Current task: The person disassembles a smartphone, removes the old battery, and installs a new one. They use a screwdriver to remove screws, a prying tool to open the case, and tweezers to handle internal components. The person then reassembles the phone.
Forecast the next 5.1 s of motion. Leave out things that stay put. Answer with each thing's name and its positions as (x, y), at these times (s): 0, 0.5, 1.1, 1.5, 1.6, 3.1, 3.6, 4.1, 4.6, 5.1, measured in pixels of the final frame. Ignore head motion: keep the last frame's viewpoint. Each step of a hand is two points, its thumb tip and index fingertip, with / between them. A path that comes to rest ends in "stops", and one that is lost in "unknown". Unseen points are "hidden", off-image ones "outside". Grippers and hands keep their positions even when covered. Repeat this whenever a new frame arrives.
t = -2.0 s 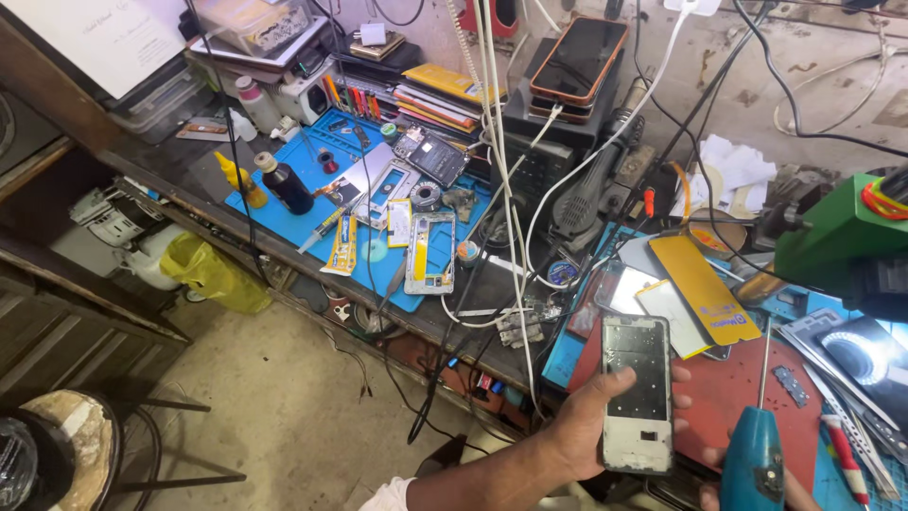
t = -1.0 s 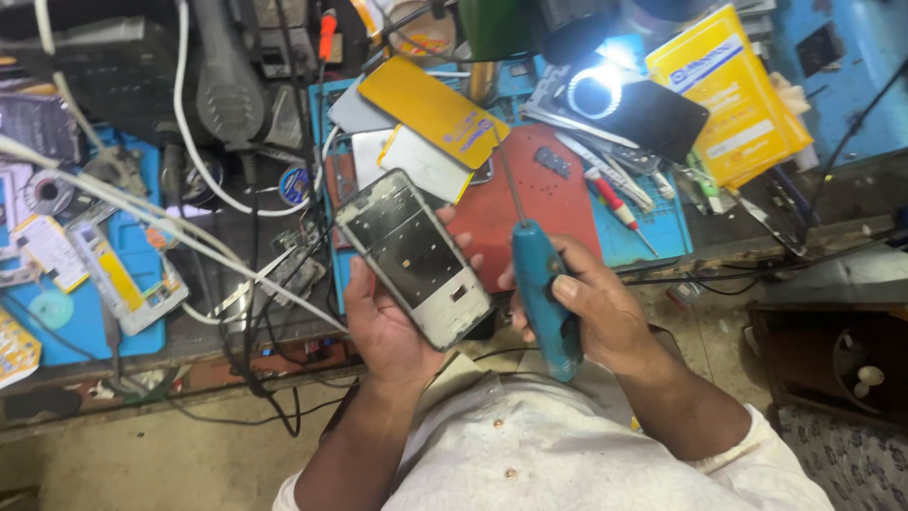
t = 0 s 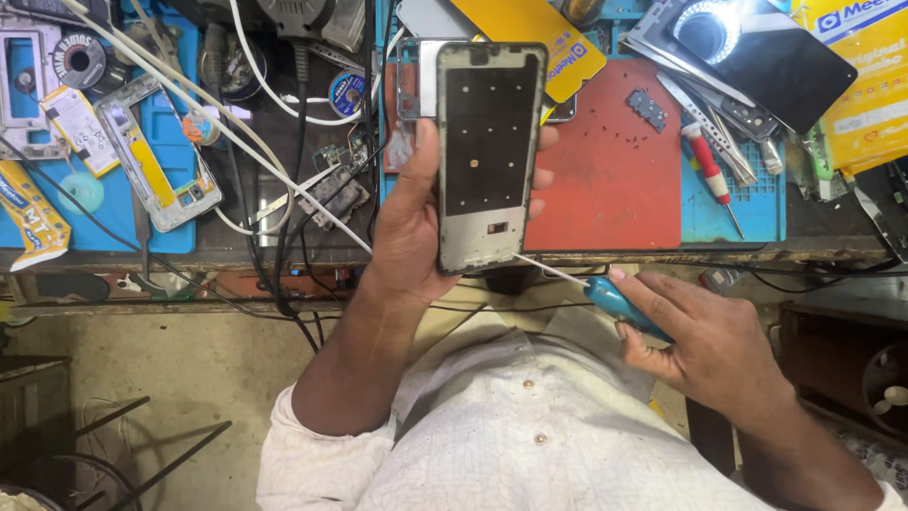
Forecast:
smartphone frame with black and silver panel: (490, 156) (509, 146) (512, 138) (426, 116) (409, 122) (442, 121) (513, 165) (550, 173) (619, 200) (548, 111)
teal rotary tool with metal rod: (624, 307) (622, 303) (598, 304) (574, 324) (566, 331) (587, 327) (570, 314) (607, 372) (708, 279) (593, 313)
left hand: (415, 129)/(511, 124) (442, 109)/(533, 113) (436, 104)/(533, 109) (346, 137)/(436, 63) (328, 163)/(432, 87) (337, 148)/(436, 71) (427, 206)/(545, 106) (536, 246)/(536, 95) (449, 212)/(554, 139) (424, 175)/(482, 115)
right hand: (618, 333)/(618, 271) (623, 328)/(617, 270) (600, 328)/(587, 268) (573, 349)/(561, 280) (566, 357)/(555, 290) (586, 352)/(579, 283) (570, 346)/(555, 269) (608, 376)/(560, 302) (749, 243)/(693, 199) (584, 335)/(592, 267)

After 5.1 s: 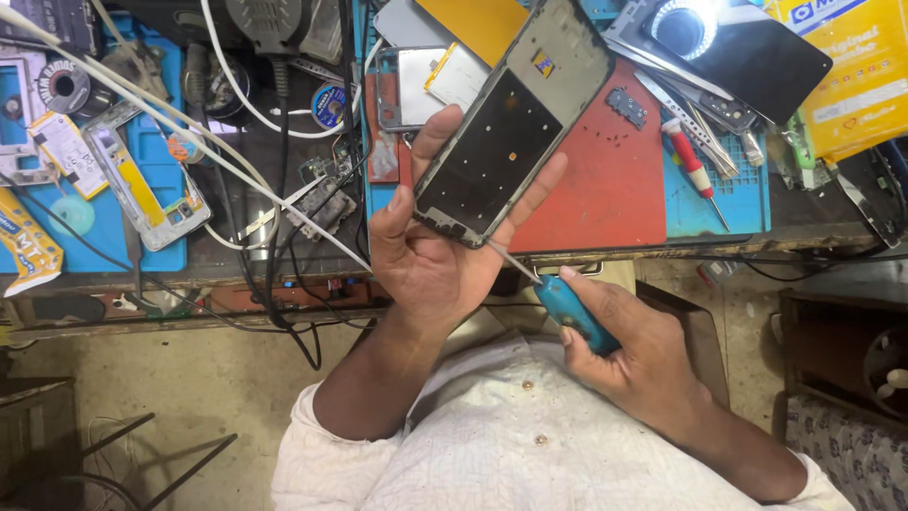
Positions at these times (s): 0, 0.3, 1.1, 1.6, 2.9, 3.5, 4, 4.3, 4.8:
smartphone frame with black and silver panel: (511, 125) (518, 117) (539, 118) (550, 126) (505, 128) (468, 127) (431, 139) (454, 155) (492, 160)
teal rotary tool with metal rod: (573, 314) (571, 324) (574, 323) (582, 325) (587, 336) (571, 348) (551, 340) (550, 336) (568, 307)
left hand: (396, 193)/(449, 132) (402, 199)/(455, 109) (431, 198)/(501, 76) (441, 180)/(520, 82) (443, 165)/(508, 73) (397, 149)/(455, 60) (372, 198)/(439, 55) (405, 216)/(461, 85) (438, 192)/(430, 85)
right hand: (566, 335)/(569, 269) (563, 346)/(564, 279) (567, 345)/(568, 281) (574, 347)/(573, 281) (583, 360)/(577, 293) (570, 371)/(559, 305) (552, 366)/(534, 298) (553, 353)/(530, 285) (569, 329)/(555, 256)

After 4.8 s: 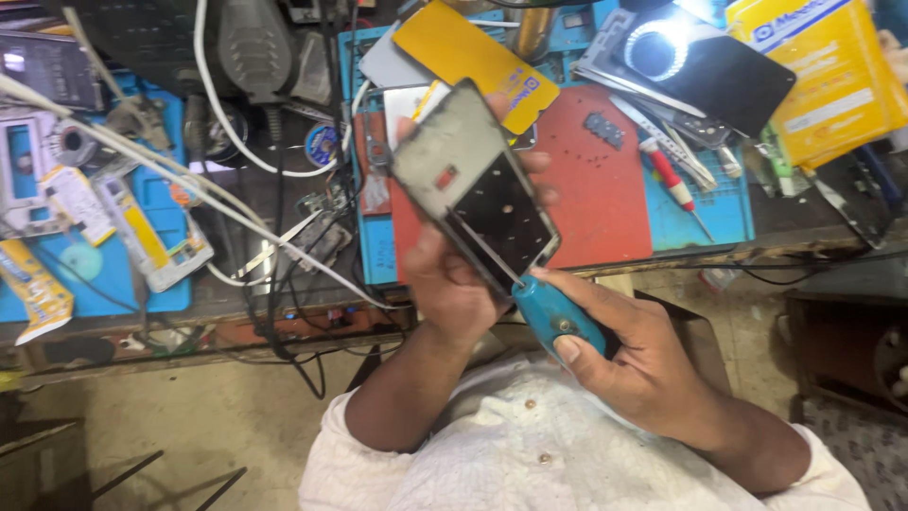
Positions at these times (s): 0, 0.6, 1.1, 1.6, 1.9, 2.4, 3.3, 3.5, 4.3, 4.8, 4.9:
smartphone frame with black and silver panel: (475, 189) (490, 195) (415, 161) (476, 181) (504, 186) (503, 197) (553, 217) (553, 195) (544, 143) (539, 151) (527, 146)
teal rotary tool with metal rod: (559, 322) (556, 319) (560, 353) (550, 322) (558, 326) (607, 319) (615, 309) (608, 322) (565, 339) (598, 326) (598, 331)
left hand: (425, 222)/(414, 123) (437, 224)/(454, 115) (355, 192)/(336, 100) (428, 215)/(440, 113) (461, 218)/(465, 110) (402, 205)/(456, 84) (453, 205)/(525, 183) (450, 202)/(518, 177) (447, 230)/(491, 177) (402, 174)/(449, 122) (416, 197)/(459, 79)
right hand: (561, 344)/(544, 273) (548, 342)/(547, 268) (560, 374)/(547, 309) (554, 350)/(536, 276) (557, 339)/(531, 267) (632, 282)/(580, 243) (621, 334)/(601, 269) (609, 348)/(592, 282) (566, 366)/(548, 298) (593, 350)/(579, 283) (597, 356)/(583, 290)

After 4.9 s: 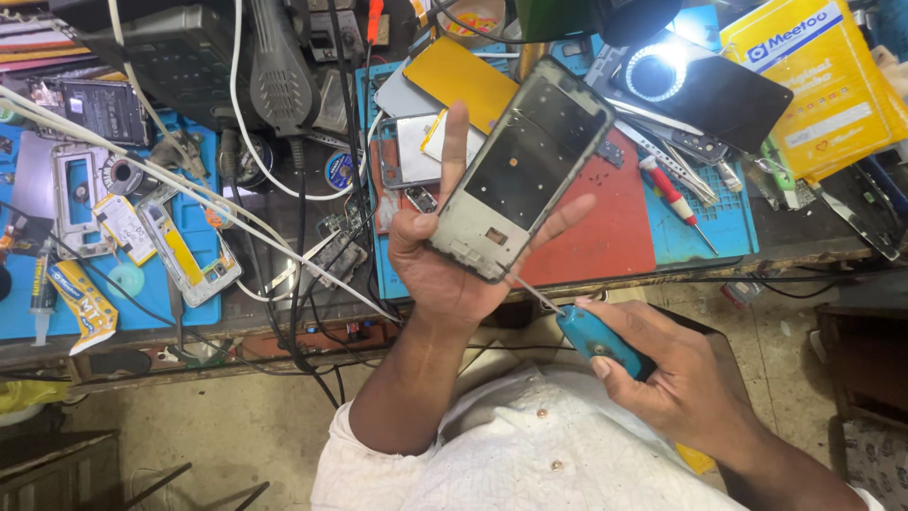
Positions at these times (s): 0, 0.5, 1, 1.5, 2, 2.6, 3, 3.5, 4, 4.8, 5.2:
smartphone frame with black and silver panel: (521, 170) (541, 172) (461, 175) (482, 205) (483, 224) (527, 205) (490, 173) (506, 173) (526, 183) (534, 262) (525, 244)
teal rotary tool with metal rod: (600, 342) (579, 343) (584, 354) (562, 339) (622, 341) (655, 276) (574, 345) (564, 352) (574, 361) (669, 349) (649, 378)
left hand: (420, 219)/(459, 111) (463, 218)/(524, 119) (402, 177)/(463, 125) (434, 242)/(462, 146) (443, 247)/(406, 142) (432, 235)/(479, 223) (410, 238)/(443, 216) (425, 245)/(458, 221) (457, 256)/(474, 162) (445, 263)/(492, 219) (604, 446)/(586, 324)
right hand: (599, 366)/(585, 302) (577, 369)/(564, 302) (588, 381)/(568, 315) (563, 363)/(544, 298) (630, 326)/(605, 267) (650, 295)/(656, 234) (571, 364)/(565, 306) (562, 372)/(556, 312) (570, 385)/(563, 321) (686, 351)/(667, 294) (699, 401)/(674, 343)

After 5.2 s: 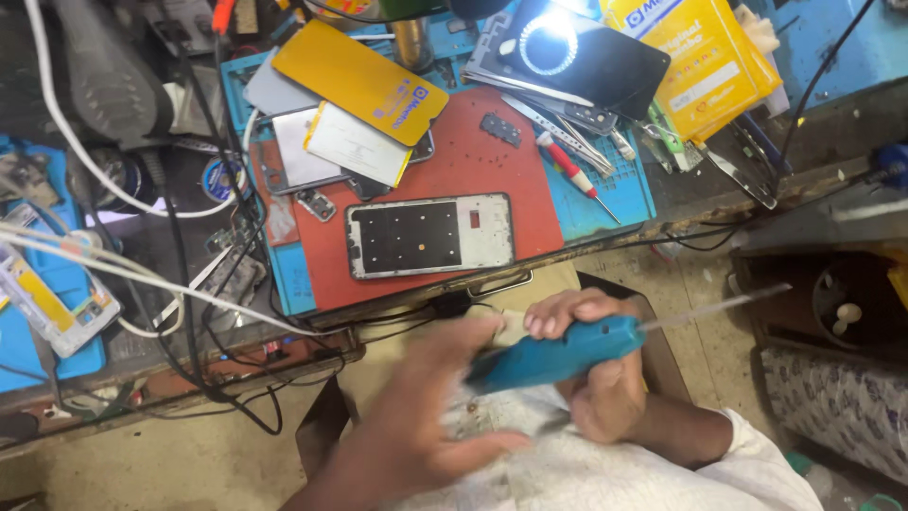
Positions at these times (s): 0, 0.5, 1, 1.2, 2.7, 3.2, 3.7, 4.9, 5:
teal rotary tool with metal rod: (556, 355) (511, 407) (510, 372) (531, 346) hidden hidden hidden hidden hidden
yellow Meetoo padded envelope: (692, 57) (692, 57) (692, 57) (692, 57) (692, 57) (692, 57) (681, 36) (560, 248) (535, 266)
left hand: (518, 431)/(488, 312) (493, 460)/(487, 410) (490, 419)/(480, 376) (508, 410)/(488, 359) unknown
right hand: (602, 370)/(577, 316) (668, 351)/(648, 350) (689, 308)/(677, 303) (544, 358)/(538, 316) (598, 316)/(597, 299) (765, 88)/(776, 49) (720, 54)/(731, 21) (657, 282)/(699, 243) (619, 311)/(654, 249)

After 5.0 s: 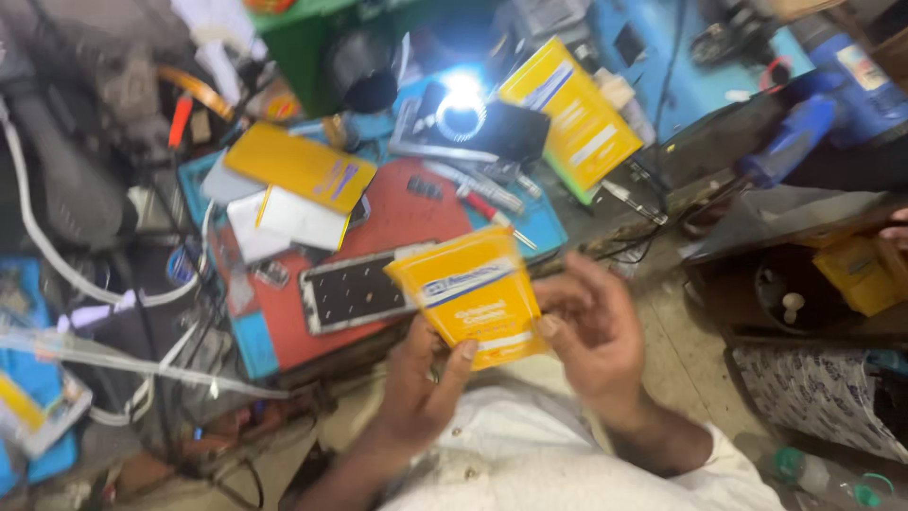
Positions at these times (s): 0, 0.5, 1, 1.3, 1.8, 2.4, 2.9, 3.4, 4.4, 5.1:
yellow Meetoo padded envelope: (472, 298) (287, 367) (210, 311) (201, 310) (230, 263) (213, 292) (209, 282) (321, 288) (613, 67) (566, 108)
yellow Meetoo padded envelope: (572, 116) (572, 116) (572, 116) (572, 116) (572, 116) (572, 116) (572, 116) (572, 116) (671, 110) (320, 374)
left hand: (472, 343)/(472, 311) (345, 457)/(226, 267) (270, 346)/(186, 204) (273, 300)/(215, 210) (61, 276)/(135, 200) (21, 341)/(59, 244) outside/(45, 241) (303, 279)/(301, 236) (589, 135)/(563, 89) (235, 434)/(195, 303)
right hand: (546, 323)/(564, 267) (391, 339)/(361, 304) (374, 316)/(354, 269) (410, 276)/(415, 220) (350, 292)/(344, 272) (342, 299)/(351, 311) (347, 295)/(351, 307) (518, 203)/(512, 196) (694, 170)/(709, 176) (404, 341)/(384, 327)

